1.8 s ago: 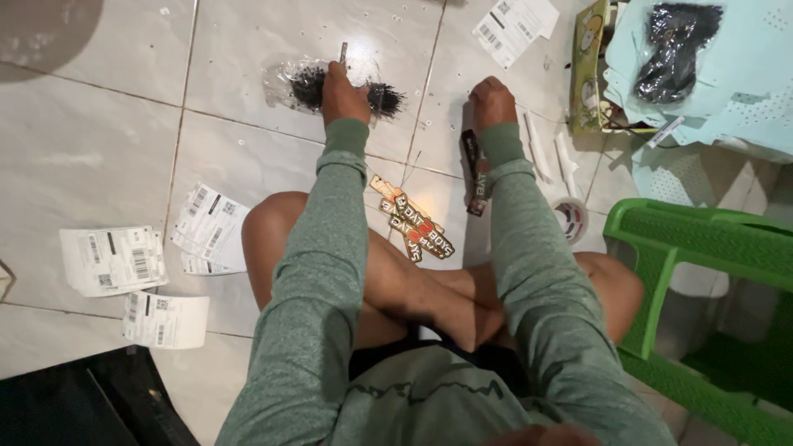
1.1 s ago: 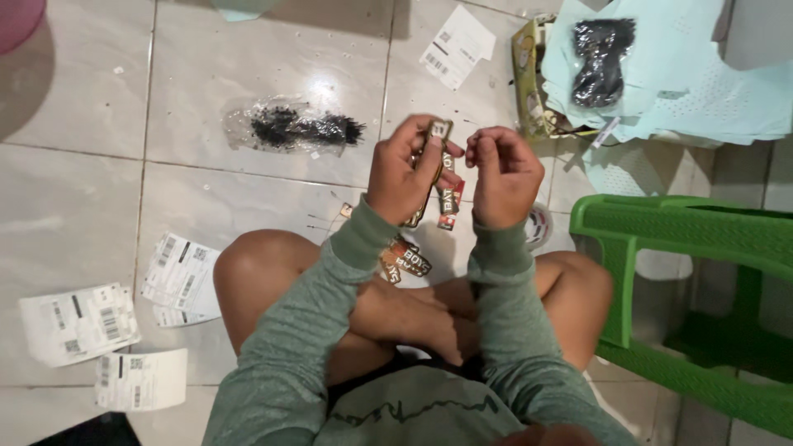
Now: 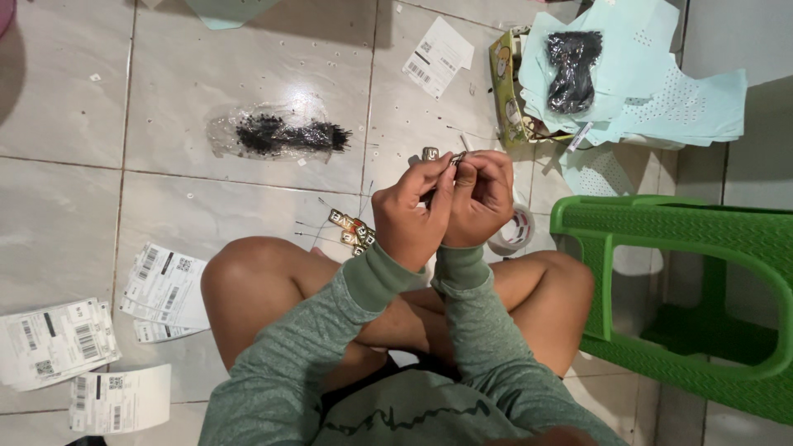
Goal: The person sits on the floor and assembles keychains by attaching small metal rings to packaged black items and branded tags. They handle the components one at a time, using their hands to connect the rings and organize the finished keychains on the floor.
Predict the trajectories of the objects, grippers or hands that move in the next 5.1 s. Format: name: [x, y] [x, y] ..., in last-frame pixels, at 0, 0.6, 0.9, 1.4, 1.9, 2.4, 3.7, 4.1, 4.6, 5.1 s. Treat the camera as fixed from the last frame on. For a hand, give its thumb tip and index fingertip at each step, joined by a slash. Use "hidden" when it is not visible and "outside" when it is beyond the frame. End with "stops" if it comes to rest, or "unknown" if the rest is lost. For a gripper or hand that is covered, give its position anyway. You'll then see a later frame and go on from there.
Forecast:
brown printed brand tag: [441, 180] [442, 184] [444, 184] [439, 183] [435, 183] [405, 236] [406, 252] stops
brown BAT BOYS tag: [430, 171] [430, 171] [430, 171] [430, 171] [430, 171] [430, 171] [430, 171] [430, 171] [445, 187] [451, 188]
thin black loop fastener: [461, 156] [458, 151] [457, 148] [454, 144] [415, 137] hidden hidden hidden hidden hidden
thin black loop fastener: hidden hidden hidden hidden hidden hidden [496, 161] [479, 188] hidden hidden
left hand: [452, 173]/[446, 158] [455, 175]/[456, 157] [455, 175]/[456, 155] [444, 159]/[454, 143] [393, 125]/[392, 124] [322, 160]/[314, 160] [377, 139]/[369, 129] [439, 211]/[422, 200] [430, 213]/[414, 202] [434, 202]/[439, 186]
right hand: [464, 160]/[465, 161] [467, 161]/[466, 164] [464, 161]/[466, 162] [467, 156]/[465, 140] [445, 155]/[454, 131] [392, 205]/[392, 195] [493, 165]/[491, 163] [478, 190]/[477, 188] [473, 190]/[473, 188] [448, 204]/[450, 203]

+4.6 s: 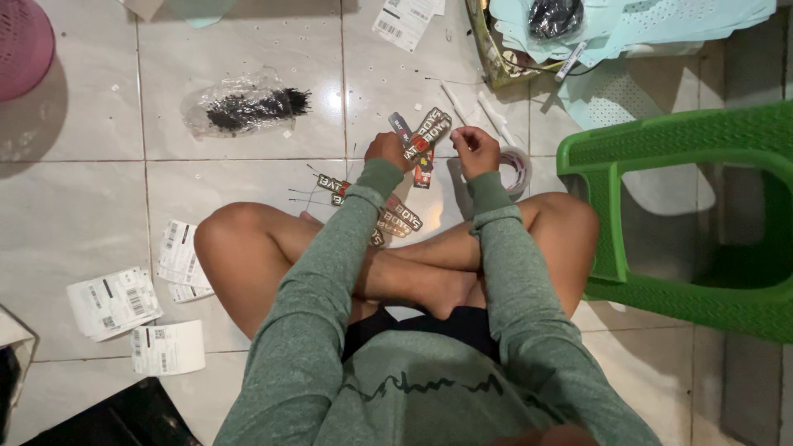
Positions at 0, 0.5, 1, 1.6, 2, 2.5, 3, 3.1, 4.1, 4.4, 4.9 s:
brown BAT BOYS tag: [425, 135] [423, 132] [382, 109] stops
brown BAT BOYS tag: hidden hidden [413, 156] [392, 135] [412, 152] [418, 131] [405, 155] [408, 157] [404, 159] [405, 159] [408, 154]
brown and red lettered tag: hidden hidden hidden [385, 116] [400, 136] hidden hidden hidden [352, 130] stops
left hand: [416, 165]/[400, 157] [410, 149]/[413, 133] [397, 128]/[405, 103] [380, 111]/[386, 97] [387, 108]/[385, 102] [415, 118]/[415, 105] [405, 124]/[403, 107] [408, 130]/[407, 104] [401, 134]/[400, 100] [406, 134]/[406, 100] [409, 135]/[408, 101]
right hand: [454, 134]/[455, 133] [424, 150]/[426, 148] [415, 133]/[408, 139] [396, 124]/[395, 124] [422, 121]/[423, 122] [429, 116]/[426, 117] [428, 115]/[428, 113] [425, 113]/[426, 113] [414, 112]/[416, 116] [420, 114]/[421, 118] [426, 112]/[426, 116]

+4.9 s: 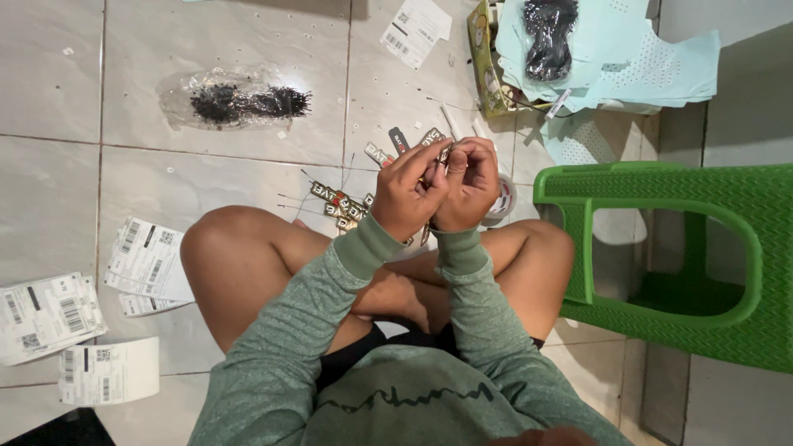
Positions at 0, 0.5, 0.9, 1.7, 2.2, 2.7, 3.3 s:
brown BAT BOYS tag: [435, 188] [435, 189] [434, 190] [440, 191] [429, 176] [427, 180] [428, 173]
left hand: [442, 170]/[448, 138] [442, 170]/[449, 137] [440, 170]/[448, 137] [435, 155]/[444, 139] [426, 145]/[426, 140] [423, 144]/[424, 141] [428, 152]/[428, 147]
right hand: [457, 148]/[455, 152] [455, 148]/[451, 153] [453, 147]/[452, 153] [454, 143]/[452, 139] [442, 145]/[441, 137] [439, 152]/[447, 139] [446, 154]/[444, 146]

